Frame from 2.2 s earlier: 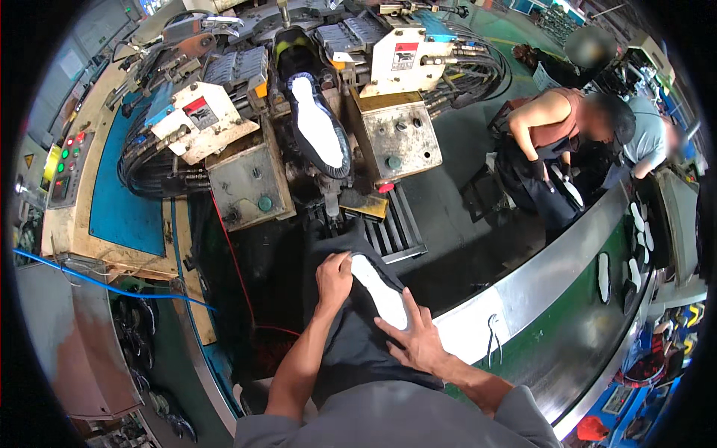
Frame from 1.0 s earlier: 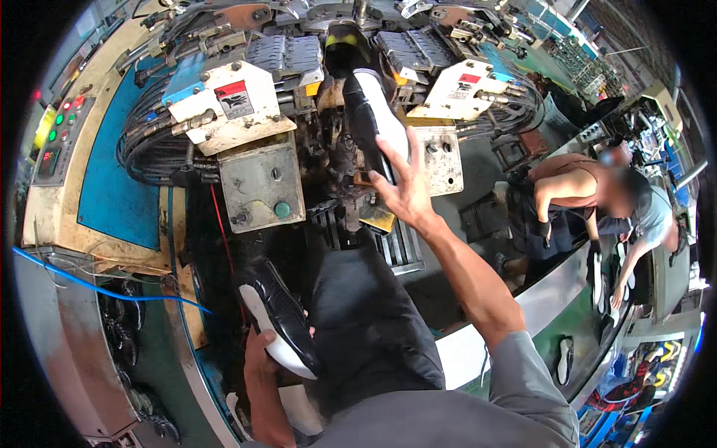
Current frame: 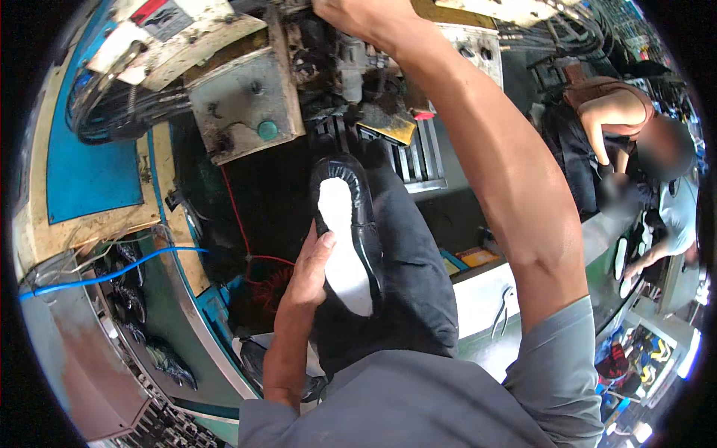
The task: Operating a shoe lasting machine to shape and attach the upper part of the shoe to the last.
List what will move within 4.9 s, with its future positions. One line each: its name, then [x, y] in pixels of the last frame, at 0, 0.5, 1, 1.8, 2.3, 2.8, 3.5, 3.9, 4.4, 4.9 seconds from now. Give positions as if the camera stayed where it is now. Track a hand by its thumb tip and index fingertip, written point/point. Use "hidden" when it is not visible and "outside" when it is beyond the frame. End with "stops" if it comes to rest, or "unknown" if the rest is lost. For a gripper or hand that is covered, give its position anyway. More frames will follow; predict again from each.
black loafer on a last with white insole: [347, 237] [353, 246] [378, 270] [395, 268] [445, 271] [453, 283] [451, 280] [446, 280] [449, 275] [437, 255]
metal lasting pliers: [503, 309] [503, 309] [503, 309] [503, 309] [495, 308] [552, 314] [527, 304] [501, 285] [510, 305] [509, 311]
left hand: [332, 235]/[337, 208] [338, 246]/[349, 227] [368, 241]/[370, 209] [397, 303]/[393, 259] [460, 294]/[464, 260] [484, 301]/[483, 280] [482, 300]/[481, 280] [482, 302]/[481, 279] [480, 289]/[481, 280] [469, 294]/[480, 305]
right hand: outside [325, 54]/outside [389, 254]/[396, 206] [451, 233]/[442, 212] [488, 313]/[502, 309] [545, 323]/[528, 316] [516, 307]/[498, 313] [494, 306]/[502, 297] [500, 307]/[507, 305] [497, 298]/[513, 291]

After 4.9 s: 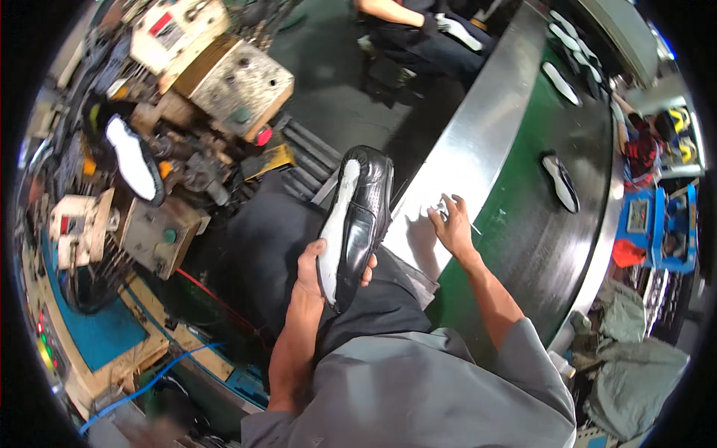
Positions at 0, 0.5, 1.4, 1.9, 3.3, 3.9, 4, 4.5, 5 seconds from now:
black loafer on a last with white insole: [355, 226] [307, 268] outside outside outside outside outside hidden hidden
black leather shoe on a last with white insole: [134, 159] [134, 159] [134, 159] [129, 162] [233, 398] [263, 446] [257, 447] stops
left hand: [317, 240]/[368, 238] [262, 317]/[281, 289] [209, 355]/[207, 349] [125, 159]/[133, 149] [243, 390]/[222, 401] [264, 424]/[260, 426] [254, 421]/[247, 422] [236, 280]/[230, 263] [248, 237]/[251, 227]
right hand: [429, 214]/[443, 195] [242, 260]/[235, 228] [275, 267]/[275, 265] [274, 254]/[268, 255] [281, 233]/[281, 228] [281, 213]/[282, 210] [280, 217]/[280, 215] [449, 194]/[448, 192] [523, 277]/[543, 272]

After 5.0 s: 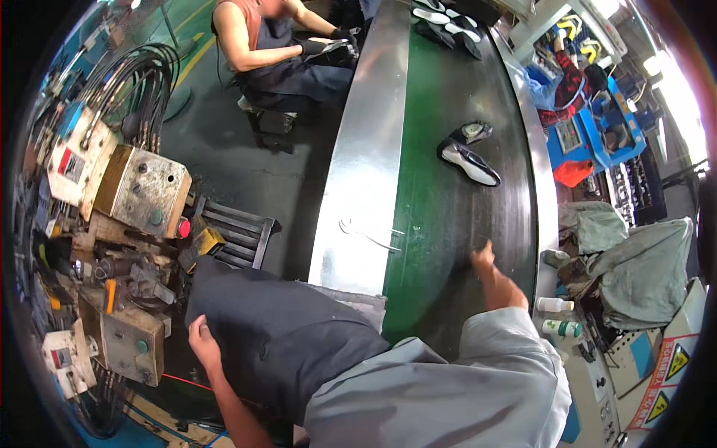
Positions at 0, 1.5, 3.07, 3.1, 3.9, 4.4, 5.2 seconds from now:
black leather shoe on a last with white insole: [469, 164] [223, 333] [231, 354] [228, 354] [191, 364] [66, 297] [56, 294]
left hand: [202, 326]/[201, 316] [179, 299]/[176, 282] [231, 386]/[190, 359] [230, 385]/[189, 358] [180, 363]/[175, 358] [211, 318]/[195, 315] [208, 327]/[193, 323]
right hand: [472, 251]/[489, 237] [250, 338]/[236, 288] [266, 336]/[225, 312] [264, 336]/[223, 312] [252, 364]/[212, 380] [105, 305]/[76, 299] [84, 300]/[65, 292]

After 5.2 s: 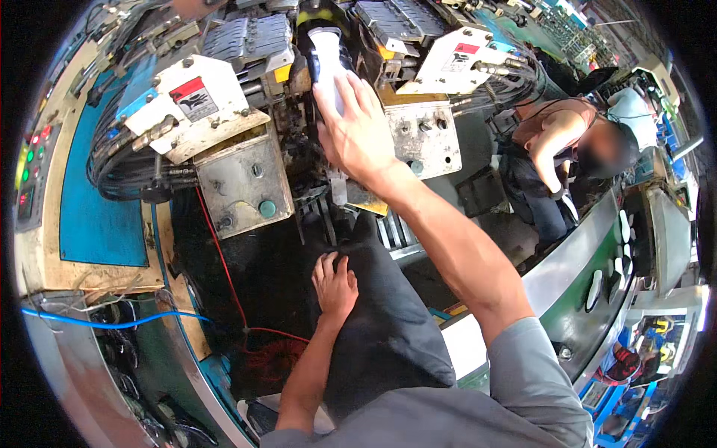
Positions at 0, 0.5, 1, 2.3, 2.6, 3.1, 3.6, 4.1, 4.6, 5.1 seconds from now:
black leather shoe on a last with white insole: [329, 78] [321, 40] [325, 35] [335, 47] stops
black lace-up shoe on a green last: [563, 352] [563, 352] [563, 352] [562, 361] [540, 365] [527, 346] [410, 333] [409, 341] [398, 349] [397, 350]
left hand: [350, 274]/[346, 258] [352, 276]/[348, 259] [351, 276]/[351, 260] [233, 282]/[233, 285] [270, 261]/[269, 260] [467, 304]/[467, 293] [406, 309]/[390, 281] [397, 388]/[396, 333] [396, 374]/[397, 335] [393, 374]/[399, 343]
right hand: [324, 125]/[320, 88] [313, 67]/[311, 39] [309, 72]/[314, 38] [550, 350]/[543, 364] [521, 367]/[520, 376] [493, 367]/[519, 355] [405, 351]/[416, 311] [395, 349]/[423, 290] [389, 342]/[413, 301] [386, 343]/[412, 304]

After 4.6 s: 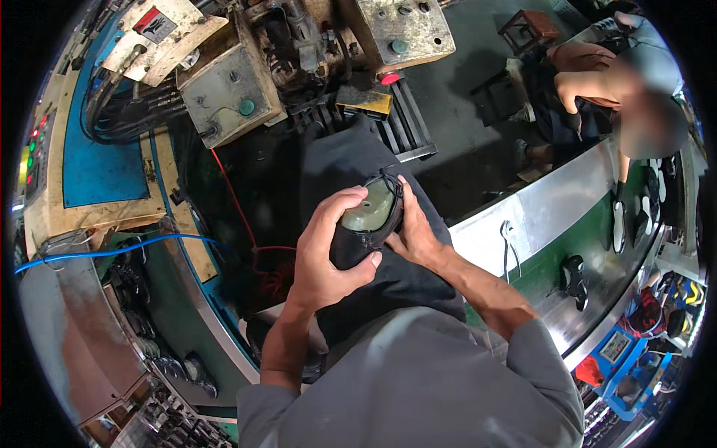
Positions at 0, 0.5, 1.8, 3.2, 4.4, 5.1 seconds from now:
black leather shoe on a last with white insole: outside outside outside [223, 153] [261, 75] [199, 304]
black lace-up shoe on a green last: [367, 221] [368, 223] [311, 182] outside outside outside
left hand: [369, 256]/[359, 197] [366, 257]/[361, 206] [280, 168]/[280, 159] [241, 188]/[292, 170] [313, 147]/[287, 117] [225, 286]/[214, 284]
right hand: [381, 234]/[401, 177] [379, 235]/[400, 180] [360, 239]/[323, 216] [301, 39]/[284, 4] [278, 55]/[290, 6] [358, 153]/[357, 151]

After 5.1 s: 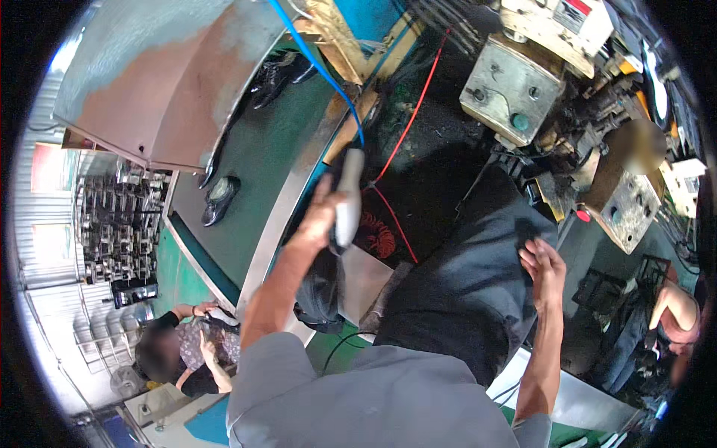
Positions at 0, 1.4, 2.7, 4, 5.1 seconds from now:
black leather shoe on a last with white insole: [346, 199] hidden [232, 207] stops
black lace-up shoe on a green last: [658, 92] [658, 92] [658, 92] [658, 92] [490, 209]
black lace-up shoe on a green last: hidden [475, 441] [536, 307] [522, 267] [625, 128]
left hand: [346, 194]/[330, 177] [476, 216]/[482, 220] [555, 250]/[566, 240] [512, 208]/[513, 198] [469, 195]/[473, 189]
right hand: [540, 247]/[535, 240] outside [501, 320]/[533, 304] [482, 314]/[492, 283] [600, 165]/[633, 141]

